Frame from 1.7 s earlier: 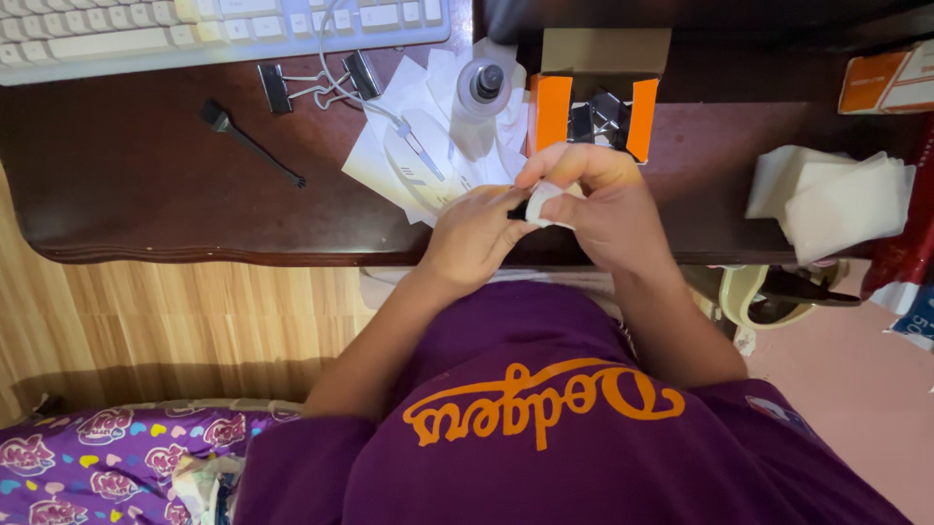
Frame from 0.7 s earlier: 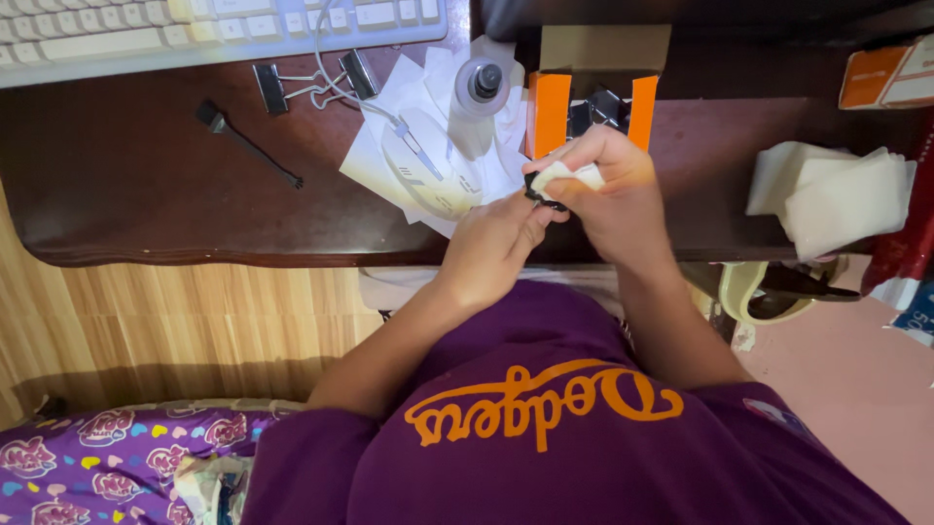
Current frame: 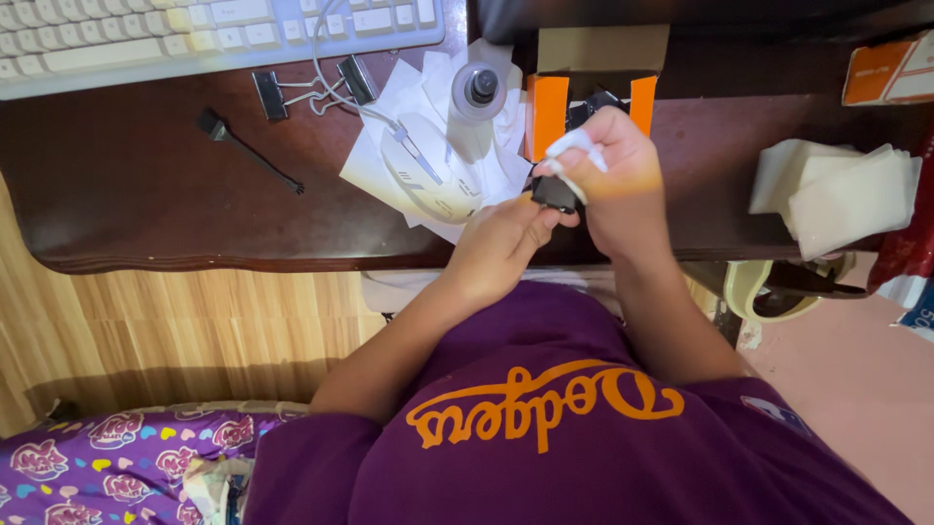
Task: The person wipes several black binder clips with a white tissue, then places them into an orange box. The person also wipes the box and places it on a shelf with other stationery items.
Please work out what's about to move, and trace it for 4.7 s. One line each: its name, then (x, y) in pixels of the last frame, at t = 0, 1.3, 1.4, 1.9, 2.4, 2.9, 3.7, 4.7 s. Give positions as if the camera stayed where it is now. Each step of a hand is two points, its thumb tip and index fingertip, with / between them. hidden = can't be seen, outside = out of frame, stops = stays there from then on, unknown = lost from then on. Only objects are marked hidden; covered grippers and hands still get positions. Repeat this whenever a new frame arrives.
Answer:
black binder clip: (553, 193) (546, 175) (543, 170) (543, 186) (539, 187) (535, 188) (523, 180) (575, 196)
crumpled white tissue: (574, 155) (585, 195) (575, 191) (586, 190) (562, 207) (614, 190) (534, 190) hidden
left hand: (551, 215)/(563, 219) (533, 194)/(537, 190) (536, 195)/(537, 206) (530, 197)/(538, 189) (544, 210)/(548, 189) (528, 193)/(537, 192) (519, 202)/(521, 204) (555, 215)/(558, 201)
right hand: (562, 148)/(577, 144) (575, 188)/(586, 176) (563, 191)/(577, 182) (577, 176)/(590, 173) (554, 196)/(571, 188) (617, 180)/(627, 173) (546, 190)/(550, 180) (610, 192)/(604, 164)

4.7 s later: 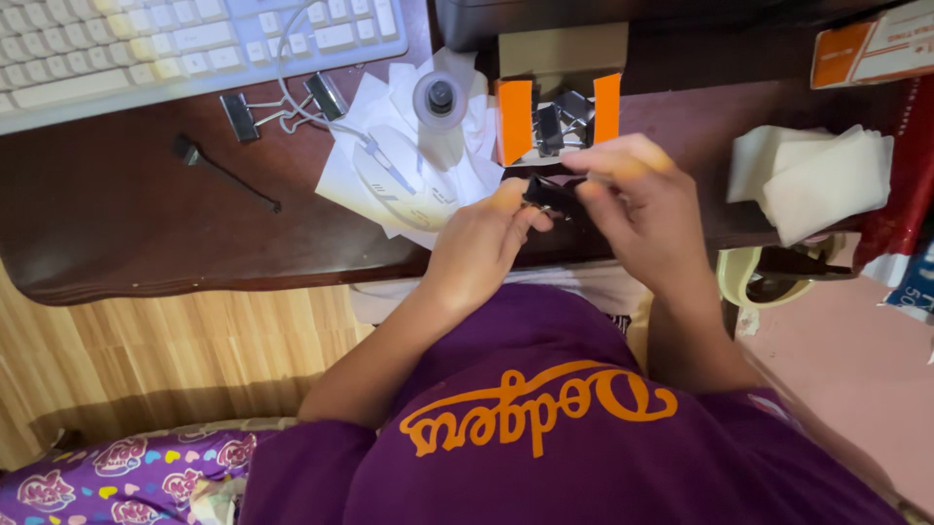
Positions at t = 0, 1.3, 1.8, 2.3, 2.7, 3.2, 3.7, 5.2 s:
black binder clip: (549, 193) (559, 112) hidden hidden hidden hidden hidden hidden
black binder clip: (241, 117) (241, 117) (241, 117) (241, 117) (241, 117) (241, 117) (228, 136) (511, 206)
left hand: (531, 213)/(534, 198) (540, 216)/(533, 157) (533, 215)/(531, 161) (441, 202)/(440, 186) (264, 173)/(210, 143) (247, 161)/(184, 127) (235, 160)/(191, 135) (507, 230)/(521, 182)
right hand: (583, 186)/(573, 158) (552, 114)/(553, 94) (568, 98)/(568, 82) (504, 183)/(509, 172) (377, 248)/(365, 239) (354, 247)/(344, 234) (353, 252)/(342, 241) (529, 198)/(536, 186)

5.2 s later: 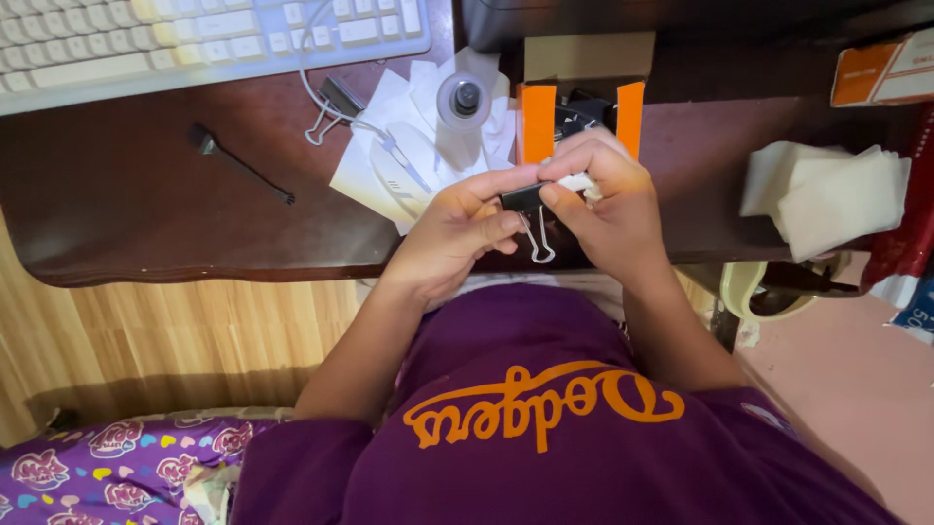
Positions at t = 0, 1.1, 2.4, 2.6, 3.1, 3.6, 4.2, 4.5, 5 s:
black binder clip: (524, 198) (527, 206) (526, 205) (534, 203) (538, 205) (505, 227) (519, 222) (535, 199) (525, 208)
crumpled white tissue: (578, 184) (537, 219) (558, 200) (591, 189) (603, 204) (551, 227) (561, 223) (600, 197) (583, 204)
left hand: (520, 221)/(535, 175) (540, 227)/(514, 115) (532, 225)/(496, 107) (529, 224)/(488, 107) (547, 224)/(548, 195) (532, 228)/(539, 208) (517, 223)/(533, 200) (538, 212)/(552, 191) (493, 174)/(557, 209)
right hand: (544, 189)/(552, 177) (549, 218)/(533, 211) (561, 200)/(555, 188) (580, 183)/(585, 172) (585, 206)/(590, 194) (544, 229)/(537, 210) (539, 224)/(551, 213) (577, 198)/(583, 191) (559, 202)/(576, 191)

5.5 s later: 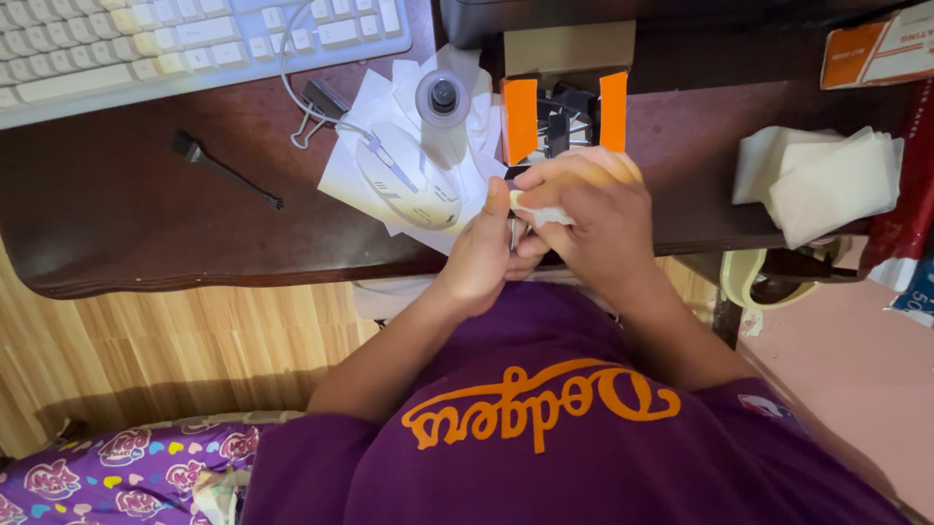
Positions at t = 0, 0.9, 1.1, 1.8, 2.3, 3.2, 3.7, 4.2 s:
black binder clip: (514, 211) (545, 216) (569, 207) (576, 94) (568, 97) hidden hidden hidden
crumpled white tissue: (541, 213) (629, 199) (632, 165) (642, 54) (649, 88) (663, 154) (453, 240) (383, 251)
left hand: (488, 178)/(527, 241) (531, 196)/(577, 217) (543, 195)/(589, 194) (548, 226)/(540, 167) (551, 230)/(554, 184) (506, 228)/(510, 200) (306, 181)/(274, 147) (312, 159)/(247, 106)
right hand: (525, 210)/(534, 203) (605, 190)/(586, 176) (553, 227)/(557, 192) (593, 111)/(599, 78) (599, 109)/(589, 93) (609, 138)/(599, 128) (443, 245)/(405, 229) (373, 259)/(334, 241)

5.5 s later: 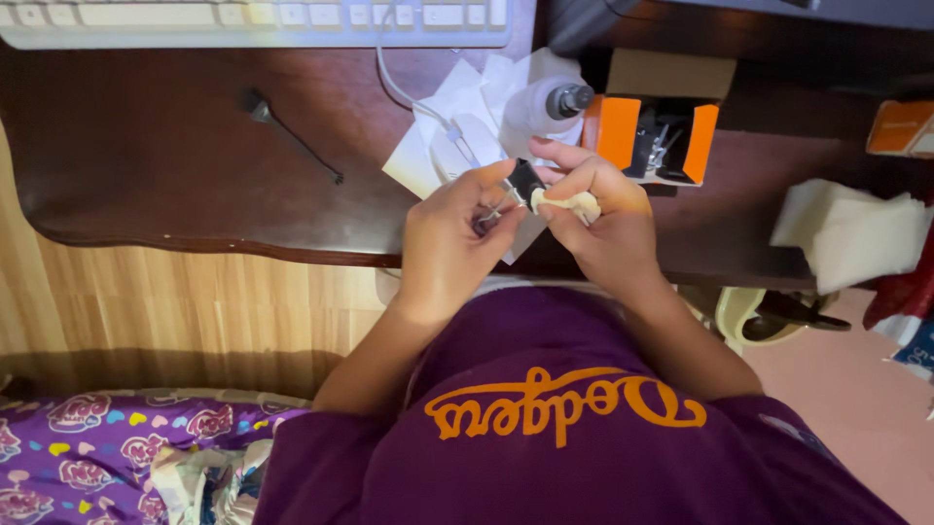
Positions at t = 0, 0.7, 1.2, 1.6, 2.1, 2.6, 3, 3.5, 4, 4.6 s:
black binder clip: (525, 181) (567, 191) (565, 190) (578, 206) (566, 215) (576, 213) (569, 212) (575, 218) (575, 240) (576, 238)
crumpled white tissue: (569, 204) (607, 204) (613, 205) (648, 201) (623, 212) (646, 215) (636, 213) (663, 193) (623, 220) (620, 213)
left hand: (519, 210)/(507, 165) (566, 217)/(563, 178) (574, 214)/(559, 201) (580, 220)/(569, 199) (583, 229)/(582, 210) (580, 217)/(584, 216) (582, 229)/(581, 212) (556, 183)/(580, 214) (573, 193)/(582, 218) (573, 203)/(605, 207)
right hand: (543, 206)/(550, 199) (575, 199)/(590, 196) (578, 197)/(594, 194) (621, 202)/(626, 193) (591, 214)/(602, 208) (611, 222)/(627, 216) (597, 220)/(610, 210) (646, 185)/(647, 180) (587, 221)/(606, 215) (594, 211)/(603, 205)

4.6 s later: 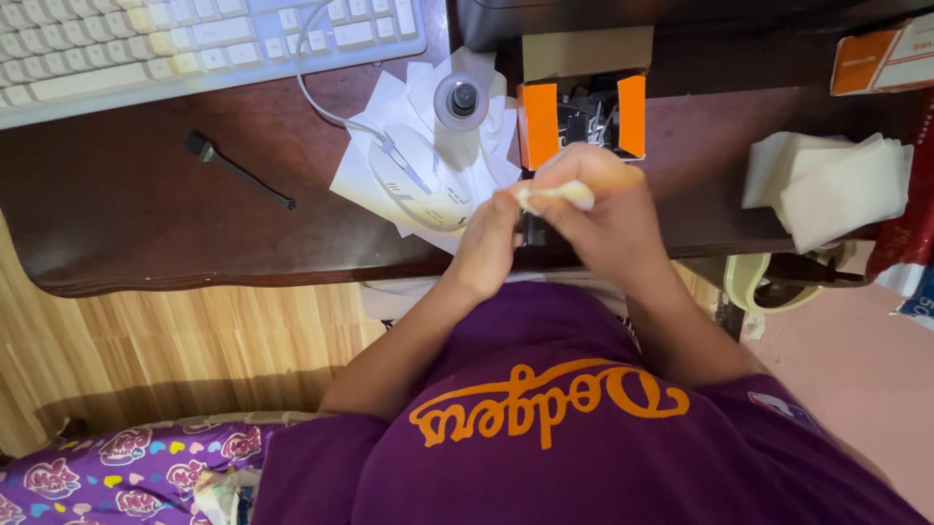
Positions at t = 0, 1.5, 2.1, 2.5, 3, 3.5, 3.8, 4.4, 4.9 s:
black binder clip: (531, 225) (545, 216) (571, 207) (616, 94) (568, 107) (575, 113) (589, 112) (577, 121) (578, 128)
crumpled white tissue: (558, 195) (678, 209) (626, 194) (668, 97) (675, 105) (680, 113) (683, 118) (653, 105) (649, 111)
orange cardboard box: (582, 118) (582, 118) (582, 118) (582, 118) (582, 118) (582, 118) (582, 118) (578, 134) (577, 139)
left hand: (510, 192)/(556, 189) (577, 257)/(561, 236) (591, 218)/(592, 172) (532, 209)/(519, 145) (549, 231)/(548, 171) (546, 230)/(544, 166) (545, 212)/(532, 146) (525, 176)/(535, 120) (530, 194)/(534, 134)
right hand: (531, 198)/(539, 191) (642, 179)/(644, 176) (583, 217)/(589, 184) (618, 107)/(634, 79) (575, 114)/(580, 96) (595, 101)/(604, 101) (654, 103)/(655, 86) (621, 93)/(623, 93) (621, 93)/(623, 96)

